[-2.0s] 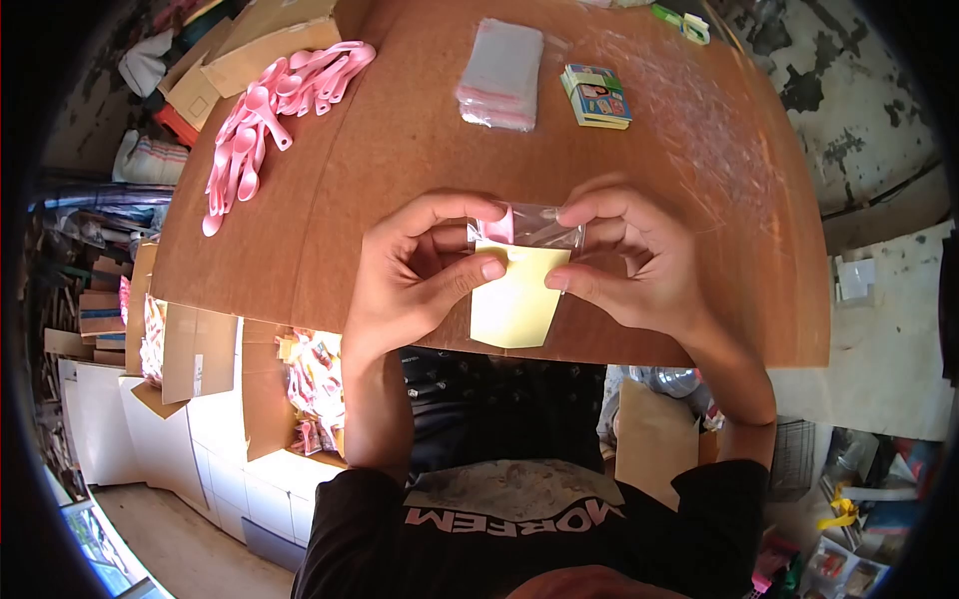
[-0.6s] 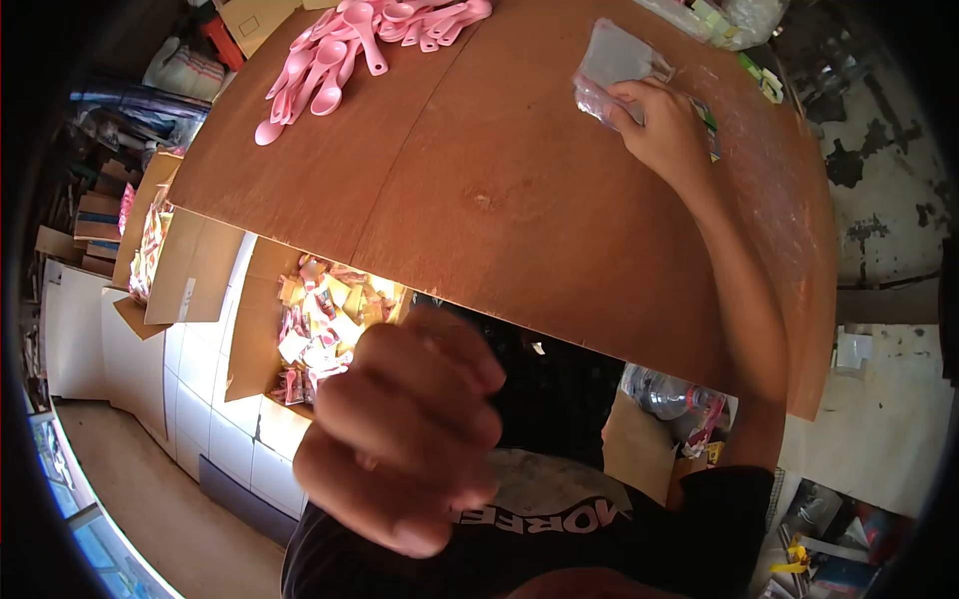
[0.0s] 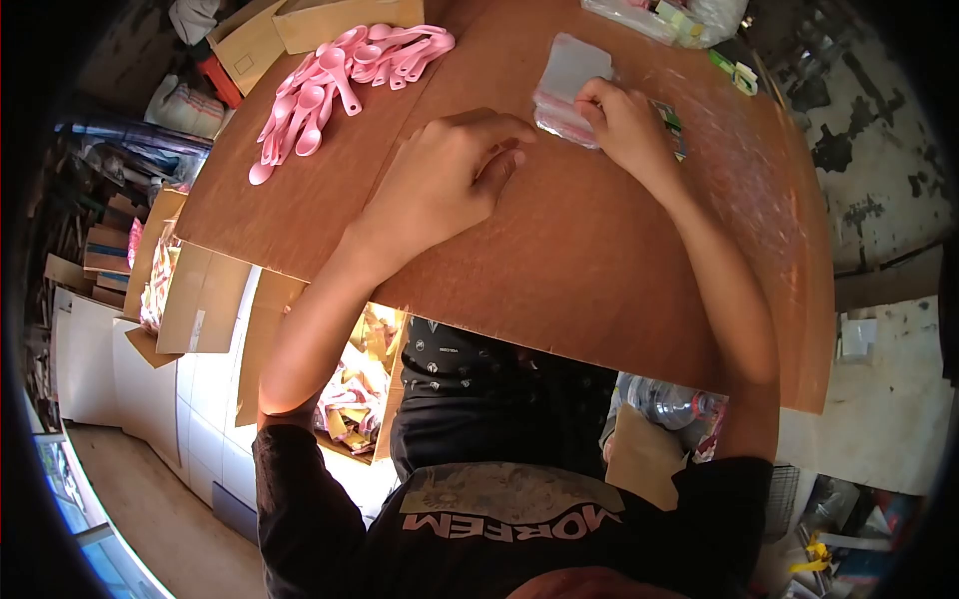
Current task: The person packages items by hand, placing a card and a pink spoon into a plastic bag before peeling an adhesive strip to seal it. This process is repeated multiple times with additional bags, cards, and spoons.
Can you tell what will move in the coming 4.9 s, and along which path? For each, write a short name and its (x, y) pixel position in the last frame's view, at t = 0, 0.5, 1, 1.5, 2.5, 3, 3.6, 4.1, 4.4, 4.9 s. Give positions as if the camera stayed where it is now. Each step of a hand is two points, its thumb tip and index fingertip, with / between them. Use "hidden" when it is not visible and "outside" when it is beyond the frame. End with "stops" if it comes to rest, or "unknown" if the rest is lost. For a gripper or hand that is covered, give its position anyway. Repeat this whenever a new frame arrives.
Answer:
clear plastic bag: (572, 87) (572, 229) (572, 206) (574, 210) (560, 218) (560, 216) (553, 248) (586, 200) (595, 213) (545, 199)
blue picture card with yellow back: hidden (658, 124) (685, 137) (665, 131) (661, 126) (684, 125) (598, 201) (583, 201) (587, 218) (540, 201)
left hand: (513, 163)/(522, 138) (558, 219)/(561, 205) (576, 183)/(562, 154) (572, 193)/(562, 160) (555, 201)/(546, 168) (555, 196)/(544, 163) (577, 231)/(567, 185) (598, 203)/(572, 144) (540, 212)/(594, 199) (526, 183)/(562, 165)
right hand: (582, 108)/(586, 103) (664, 140)/(669, 119) (717, 128)/(720, 124) (686, 161)/(688, 159) (673, 156)/(677, 158) (714, 138)/(715, 131) (647, 181)/(647, 172) (632, 195)/(647, 178) (644, 254)/(644, 244) (615, 237)/(626, 209)

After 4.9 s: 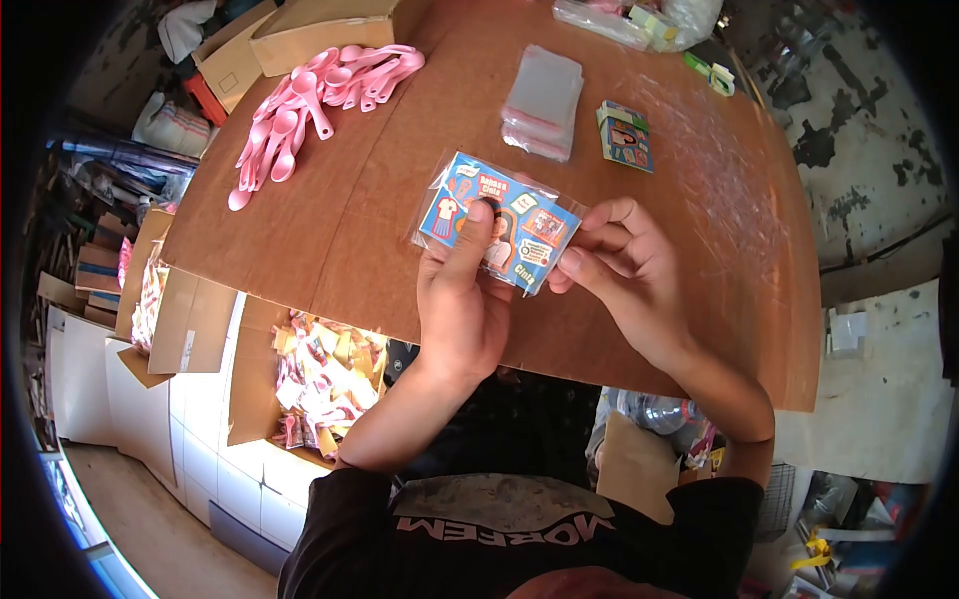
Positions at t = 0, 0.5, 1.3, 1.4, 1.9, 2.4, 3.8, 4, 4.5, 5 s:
clear plastic bag: (499, 222) (497, 228) (474, 232) (482, 242) (486, 245) (426, 253) (316, 265) (324, 255) (404, 252) (422, 244)
blue picture card with yellow back: (499, 222) (497, 223) (506, 244) (503, 247) (473, 236) (398, 242) (295, 265) (303, 255) (379, 262) (368, 245)
pink plastic spoon: (313, 103) (313, 103) (313, 103) (313, 103) (313, 103) (313, 103) (317, 118) (373, 113) (468, 146) (578, 155)
left hand: (477, 208)/(516, 185) (481, 210)/(509, 188) (466, 207)/(460, 157) (475, 210)/(468, 162) (499, 228)/(504, 181) (408, 224)/(413, 181) (295, 248)/(295, 213) (304, 239)/(302, 204) (391, 236)/(360, 197) (357, 230)/(350, 188)
right hand: (571, 255)/(583, 225) (566, 255)/(560, 231) (550, 264)/(554, 260) (553, 268)/(556, 265) (542, 273)/(550, 261) unknown

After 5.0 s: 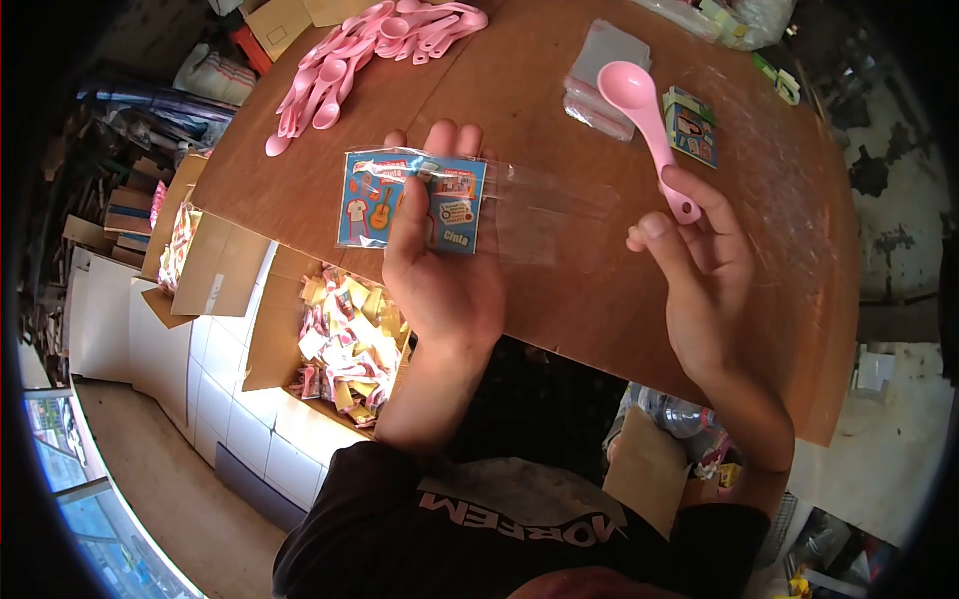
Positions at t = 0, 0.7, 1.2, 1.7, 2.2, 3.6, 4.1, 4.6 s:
clear plastic bag: (472, 207) (470, 198) (469, 199) (482, 206) (526, 225) (682, 269) (703, 278) (691, 228)
blue picture card with yellow back: (411, 201) (412, 187) (421, 185) (436, 187) (472, 206) (636, 323) (656, 321) (657, 275)
pink plastic spoon: (653, 135) (632, 257) (600, 253) (581, 242) (561, 232) (673, 277) (682, 302) (661, 246)
left hand: (400, 183)/(396, 137) (415, 169)/(404, 129) (438, 174)/(418, 126) (458, 180)/(437, 127) (497, 191)/(497, 158) (683, 214)/(688, 193) (701, 252)/(723, 224) (651, 193)/(654, 163)
right hand: (649, 229)/(665, 175) (685, 291)/(671, 284) (661, 286)/(653, 284) (647, 276)/(637, 255) (631, 259)/(663, 192) (738, 211)/(753, 192) (770, 231)/(776, 223) (826, 180)/(824, 170)

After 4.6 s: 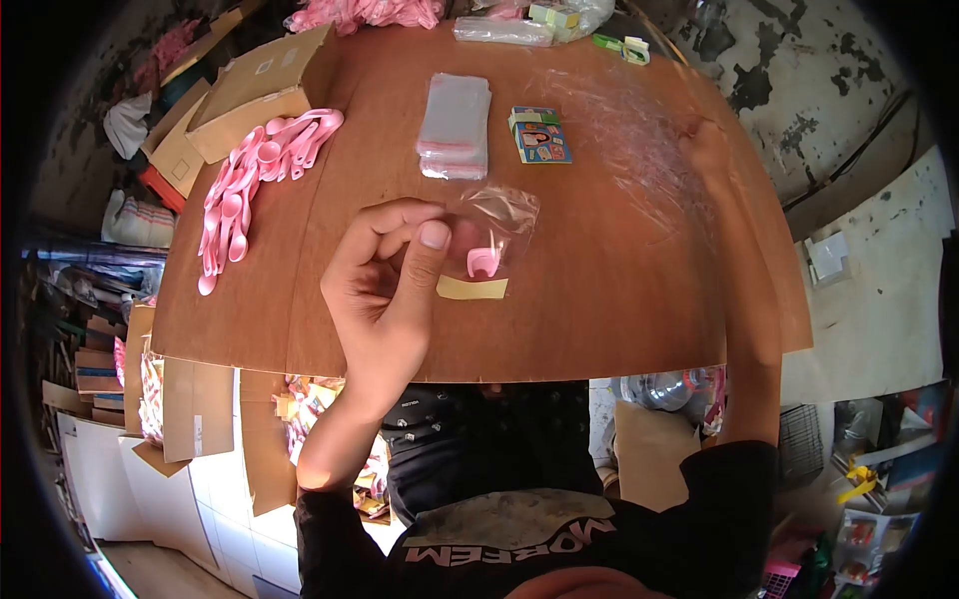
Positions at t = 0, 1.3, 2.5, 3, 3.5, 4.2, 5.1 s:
clear plastic bag: (485, 240) (501, 254) (501, 301) (478, 323) hidden hidden hidden
blue picture card with yellow back: (472, 288) (503, 282) (499, 317) (475, 342) hidden hidden hidden
pink plastic spoon: (482, 262) (488, 233) (486, 261) (462, 302) hidden hidden hidden
clear plastic bag: hidden hidden hidden hidden (455, 115) (446, 114) (417, 274)
left hand: (437, 232)/(437, 207) (510, 248)/(479, 189) (452, 262)/(472, 257) (462, 350)/(445, 311) (348, 417)/(335, 390) (412, 340)/(422, 288) (405, 265)/(402, 230)
right hand: (682, 117)/(678, 109) (548, 221)/(533, 205) (552, 251)/(533, 253) (518, 329)/(512, 270) (514, 146)/(510, 139) (464, 133)/(465, 133) (565, 150)/(582, 158)

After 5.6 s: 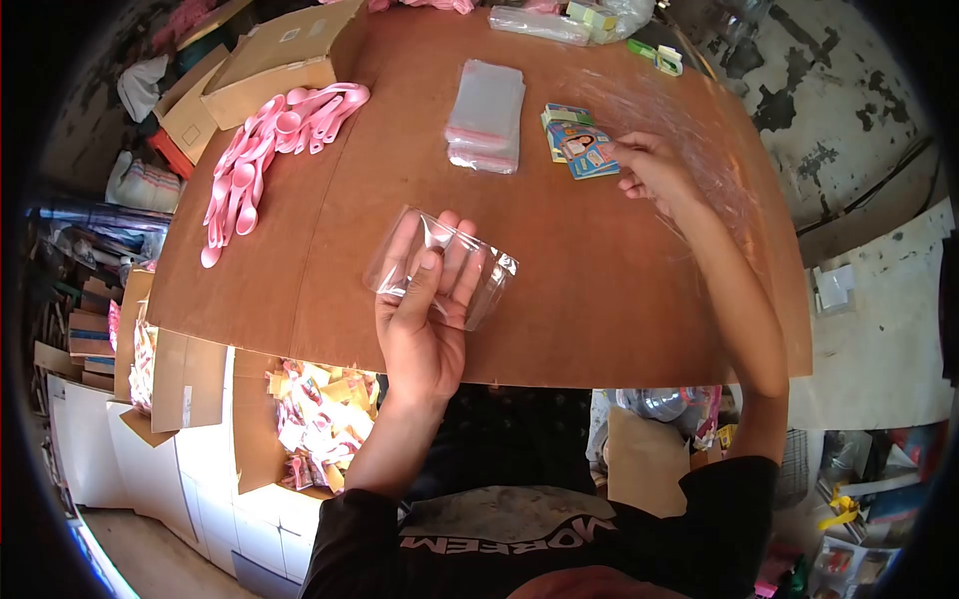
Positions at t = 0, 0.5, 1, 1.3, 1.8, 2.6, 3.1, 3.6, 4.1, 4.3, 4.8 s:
clear plastic bag: (442, 268) (420, 259) (429, 249) (467, 267) (465, 263) (461, 300) (428, 304) (322, 309) (292, 268) (284, 260) (314, 283)
blue picture card with yellow back: (583, 145) (580, 275) (480, 297) (485, 283) (480, 274) (469, 302) (419, 296) (278, 298) (265, 254) (254, 245) (270, 276)
pink plastic spoon: hidden hidden hidden hidden hidden hidden hidden hidden (279, 119) (276, 137) (354, 146)
left hand: (426, 255)/(413, 215) (424, 255)/(393, 213) (436, 254)/(398, 216) (484, 269)/(457, 223) (526, 304)/(528, 270) (471, 298)/(471, 248) (421, 297)/(434, 253) (268, 304)/(271, 257) (258, 253)/(276, 216) (248, 245)/(268, 209) (259, 273)/(273, 236)
right hand: (610, 147)/(612, 151) (619, 293)/(623, 268) (532, 313)/(531, 286) (539, 307)/(540, 273) (539, 304)/(557, 258) (518, 327)/(533, 285) (497, 342)/(496, 318) (405, 211)/(388, 200) (278, 148)/(276, 138) (277, 132)/(277, 126) (402, 125)/(401, 116)

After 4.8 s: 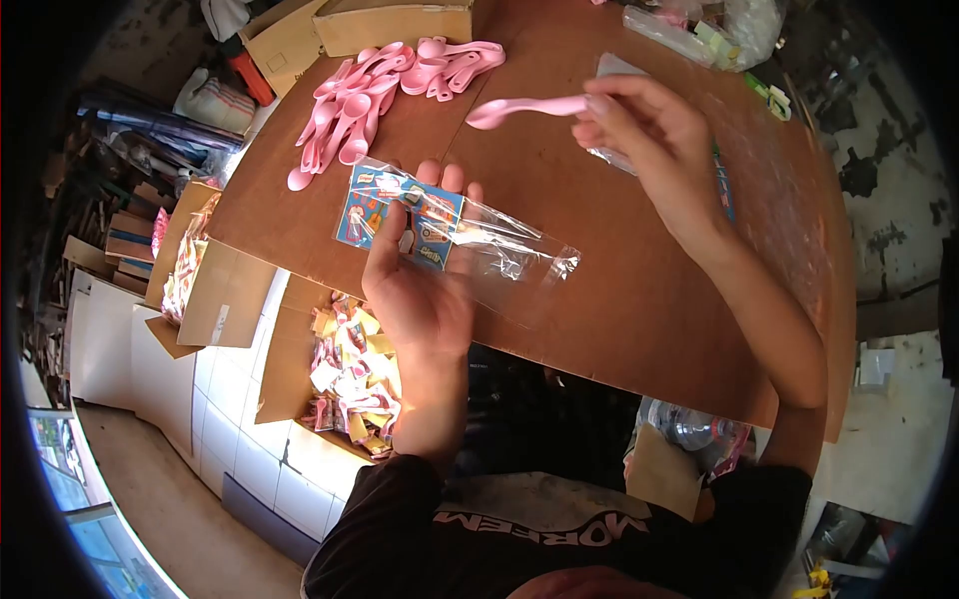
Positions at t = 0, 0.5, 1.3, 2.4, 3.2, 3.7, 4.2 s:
clear plastic bag: (456, 237) (549, 245) (561, 253) (649, 294) (720, 282) (731, 312) (729, 314)
blue picture card with yellow back: (399, 216) (500, 220) (511, 230) (617, 270) (656, 296) (667, 311) (684, 335)
pink plastic spoon: (535, 106) (650, 322) (644, 313) (659, 301) (712, 308) (713, 339) (724, 342)
left hand: (388, 209)/(409, 173) (537, 230)/(507, 176) (564, 254)/(500, 180) (638, 284)/(636, 246) (717, 269)/(717, 234) (730, 277)/(725, 260) (690, 315)/(730, 277)
right hand: (598, 104)/(590, 94) (704, 361)/(703, 347) (694, 353)/(696, 339) (722, 331)/(740, 304) (742, 264)/(742, 256) (760, 288)/(771, 268) (778, 288)/(783, 278)

